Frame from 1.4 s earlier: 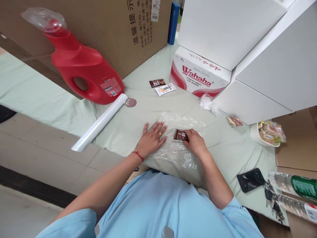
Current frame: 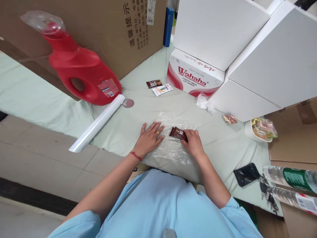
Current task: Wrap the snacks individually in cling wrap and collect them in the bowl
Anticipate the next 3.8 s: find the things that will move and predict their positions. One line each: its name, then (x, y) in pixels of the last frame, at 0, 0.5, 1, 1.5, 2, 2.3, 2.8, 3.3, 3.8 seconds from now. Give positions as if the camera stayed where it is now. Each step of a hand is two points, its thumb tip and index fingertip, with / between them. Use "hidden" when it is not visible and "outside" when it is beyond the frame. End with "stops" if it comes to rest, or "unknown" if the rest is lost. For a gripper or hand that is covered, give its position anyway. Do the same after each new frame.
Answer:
clear cling wrap sheet: (176, 138) (176, 138) (176, 138) (176, 138) (176, 138) (173, 138) (176, 126) (177, 127) (175, 130)
left hand: (163, 136)/(166, 126) (163, 136)/(166, 126) (163, 136)/(166, 126) (163, 136)/(165, 125) (155, 146)/(158, 134) (147, 146)/(149, 146) (152, 116)/(153, 112) (173, 139)/(179, 133) (171, 138)/(178, 132)
right hand: (182, 140)/(182, 131) (184, 139)/(181, 130) (185, 137)/(185, 128) (178, 143)/(179, 133) (183, 166)/(183, 160) (188, 161)/(185, 161) (194, 130)/(192, 131) (183, 120)/(184, 112) (180, 129)/(178, 130)

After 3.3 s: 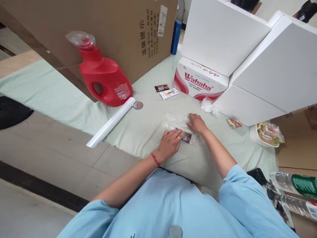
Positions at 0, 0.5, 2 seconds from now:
left hand: (179, 139)/(184, 134) (177, 138)/(183, 134) (169, 126)/(171, 126)
right hand: (188, 123)/(189, 115) (185, 130)/(183, 131) (182, 140)/(174, 137)

